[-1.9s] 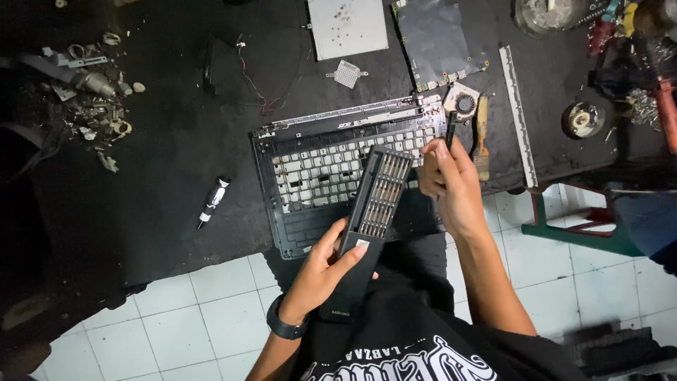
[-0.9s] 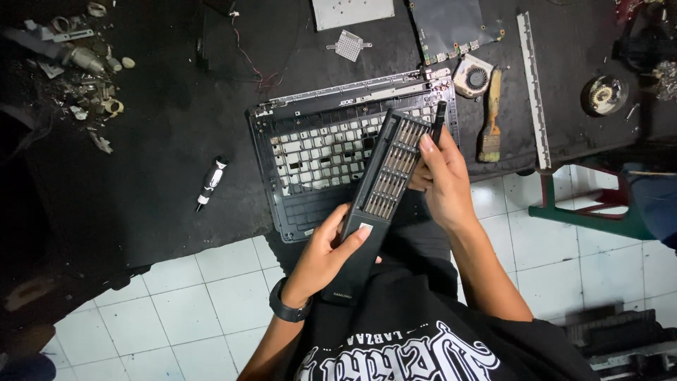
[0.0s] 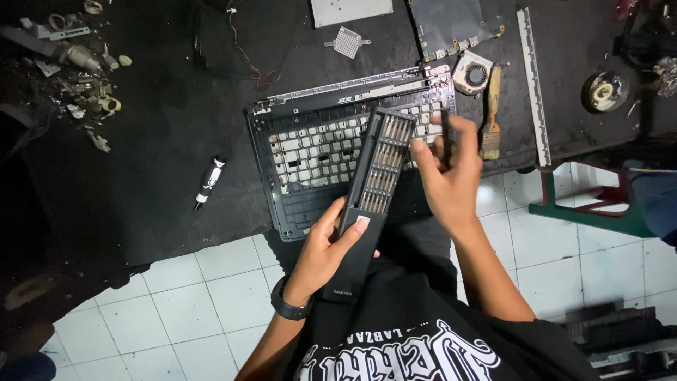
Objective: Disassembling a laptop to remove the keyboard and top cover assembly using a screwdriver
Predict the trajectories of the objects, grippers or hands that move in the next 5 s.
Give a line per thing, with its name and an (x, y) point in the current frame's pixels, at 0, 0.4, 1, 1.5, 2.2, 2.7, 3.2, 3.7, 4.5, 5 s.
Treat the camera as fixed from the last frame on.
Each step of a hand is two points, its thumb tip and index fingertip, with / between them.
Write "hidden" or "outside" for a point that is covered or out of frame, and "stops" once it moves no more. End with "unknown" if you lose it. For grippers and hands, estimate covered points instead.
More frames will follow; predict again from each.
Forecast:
black screwdriver bit case: (368, 206) (363, 197) (359, 198) (333, 202) (350, 225) (326, 250) (195, 232) (141, 209) (142, 202) (142, 202)
black precision screwdriver: (446, 135) (384, 184) (377, 180) (502, 106) (424, 143) (366, 195) (493, 118) (479, 110) (344, 203) (306, 182)
left hand: (374, 227)/(371, 197) (362, 216)/(359, 189) (364, 217)/(359, 189) (330, 219)/(324, 194) (349, 242)/(346, 210) (332, 209)/(331, 177) (165, 198)/(171, 198) (141, 180)/(127, 157) (311, 195)/(328, 183) (262, 168)/(283, 161)
right hand: (419, 142)/(437, 122) (378, 186)/(374, 163) (374, 175)/(372, 170) (483, 114)/(485, 108) (411, 148)/(396, 141) (347, 191)/(342, 200) (480, 119)/(474, 108) (472, 114)/(482, 109) (335, 219)/(339, 228) (352, 216)/(352, 223)

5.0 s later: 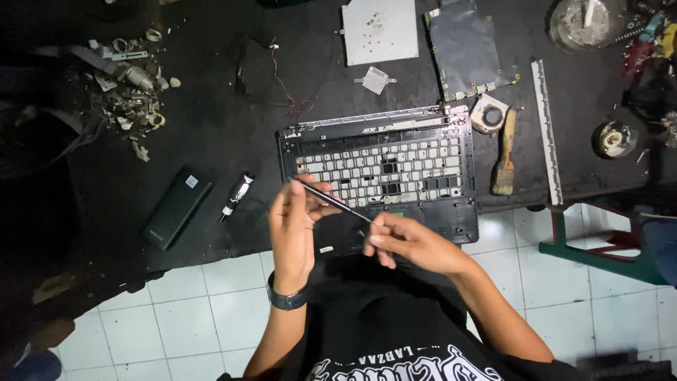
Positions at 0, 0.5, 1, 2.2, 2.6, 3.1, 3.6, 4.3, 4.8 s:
black precision screwdriver: (332, 201) (273, 191) (315, 199) (316, 205) (356, 212) (350, 216) (351, 220) (522, 110) (514, 107)
small metal screwdriver bit: hidden hidden hidden (470, 136) (422, 214) (397, 217) (393, 218) (479, 123) (473, 117)
small metal screwdriver bit: hidden (323, 200) (363, 207) (461, 76) stops
left hand: (294, 185)/(313, 180) (231, 188)/(249, 178) (275, 195)/(292, 188) (290, 207)/(301, 201) (323, 211)/(336, 209) (318, 214)/(330, 209) (326, 220)/(334, 218) (352, 212)/(347, 182) (357, 217)/(350, 182)
right hand: (372, 237)/(371, 243) (361, 219)/(354, 217) (378, 206)/(363, 208) (476, 136)/(486, 121) (427, 211)/(431, 211) (403, 220)/(407, 218) (400, 230)/(407, 204) (496, 117)/(569, 94) (495, 110)/(557, 93)

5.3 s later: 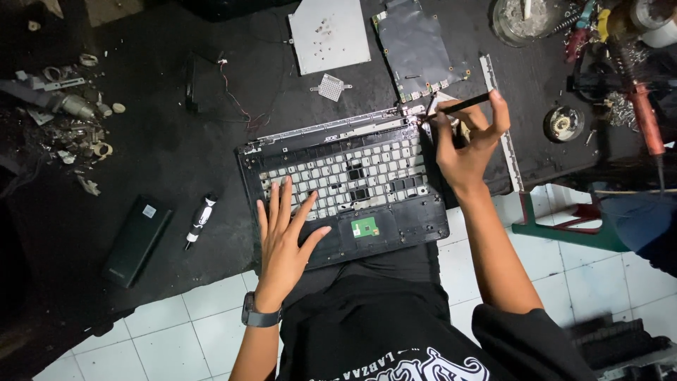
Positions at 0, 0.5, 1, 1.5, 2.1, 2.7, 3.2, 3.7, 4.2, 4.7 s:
black precision screwdriver: (460, 106) (464, 107) (461, 109) (456, 107) (452, 113) (453, 112) (452, 113) (447, 112) (447, 116) (363, 125)
small metal screwdriver bit: (425, 119) (425, 119) (424, 119) (423, 120) (418, 120) (416, 119) (416, 119) (413, 120) (413, 121) (340, 142)
right hand: (439, 111)/(493, 91) (439, 112)/(500, 91) (436, 113)/(494, 94) (436, 115)/(486, 92) (430, 120)/(482, 102) (431, 119)/(484, 103) (431, 119)/(483, 103) (430, 120)/(479, 102) (432, 118)/(478, 105) (353, 139)/(381, 108)

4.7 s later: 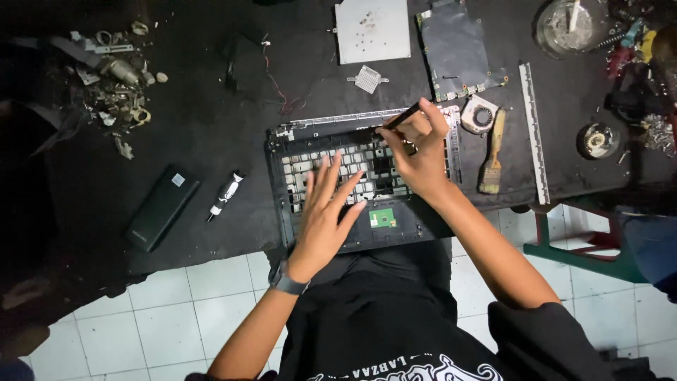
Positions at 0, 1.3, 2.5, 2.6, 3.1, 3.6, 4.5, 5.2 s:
black precision screwdriver: (401, 117) (391, 126) (393, 128) (377, 126) (320, 128) (317, 133) (312, 135) (274, 120)
small metal screwdriver bit: (376, 131) (370, 132) (365, 132) (349, 136) hidden hidden hidden hidden
left hand: (364, 204)/(363, 172) (372, 200)/(369, 170) (365, 200)/(359, 163) (364, 200)/(359, 164) (360, 203)/(350, 174) stops
right hand: (388, 131)/(423, 101) (382, 135)/(407, 116) (385, 137)/(416, 122) (365, 136)/(398, 112) (315, 139)/(329, 109) (309, 142)/(321, 115) (309, 144)/(311, 117) (278, 133)/(279, 99)

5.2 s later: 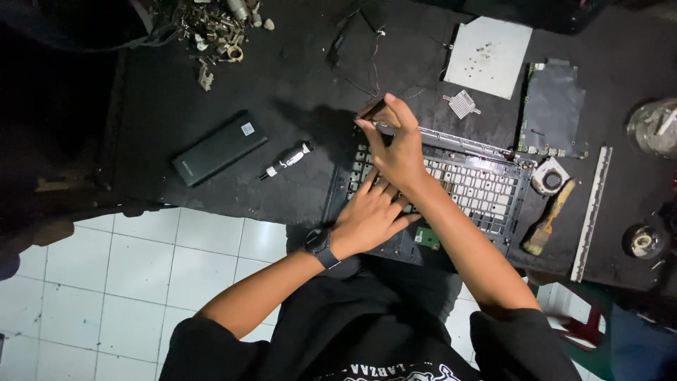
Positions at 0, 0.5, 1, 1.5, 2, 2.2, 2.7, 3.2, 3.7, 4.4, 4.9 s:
black precision screwdriver: (373, 110) (367, 114) (373, 115) (370, 116) (367, 121) (363, 120) (354, 158) (345, 177) (420, 234) (358, 242) (346, 263)
left hand: (419, 218)/(415, 191) (416, 217)/(412, 192) (416, 217)/(412, 193) (415, 218)/(412, 193) (415, 217)/(411, 194) (416, 217)/(411, 194) (411, 219)/(407, 199) (411, 216)/(411, 192) (388, 196)/(401, 177) (360, 225)/(381, 189) (363, 225)/(382, 189)
right hand: (367, 123)/(392, 93) (359, 126)/(376, 99) (367, 130)/(389, 101) (364, 128)/(379, 100) (355, 131)/(371, 103) (355, 132)/(369, 104) (349, 174)/(364, 133) (345, 186)/(344, 159) (394, 240)/(461, 229) (352, 245)/(374, 225) (337, 266)/(348, 261)

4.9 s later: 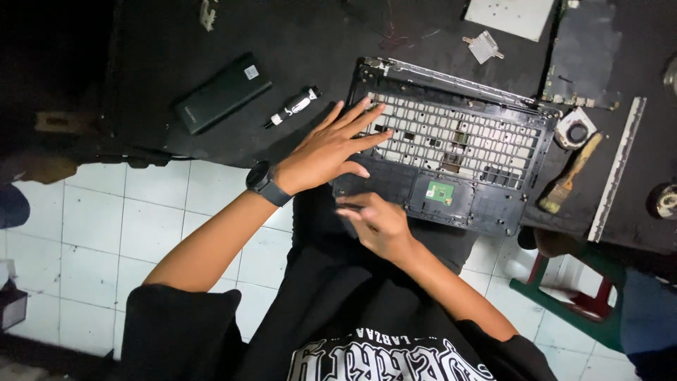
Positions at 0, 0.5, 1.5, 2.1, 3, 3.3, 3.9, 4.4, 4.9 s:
black precision screwdriver: (351, 206) (437, 209) (418, 212) (440, 214) (491, 185) (482, 181) (486, 184) (510, 181) (525, 194)
small metal screwdriver bit: hidden (402, 204) hidden (408, 205) (455, 177) (451, 174) (452, 175) (463, 176) (494, 182)
left hand: (370, 174)/(391, 136) (422, 166)/(436, 130) (421, 163)/(436, 131) (423, 164)/(437, 130) stops
right hand: (342, 212)/(353, 200) (415, 208)/(465, 208) (407, 210)/(443, 216) (424, 215)/(468, 219) (465, 186)/(528, 188) (460, 184)/(514, 179) (462, 184)/(523, 184) (476, 184)/(540, 187) (499, 187)/(569, 198)

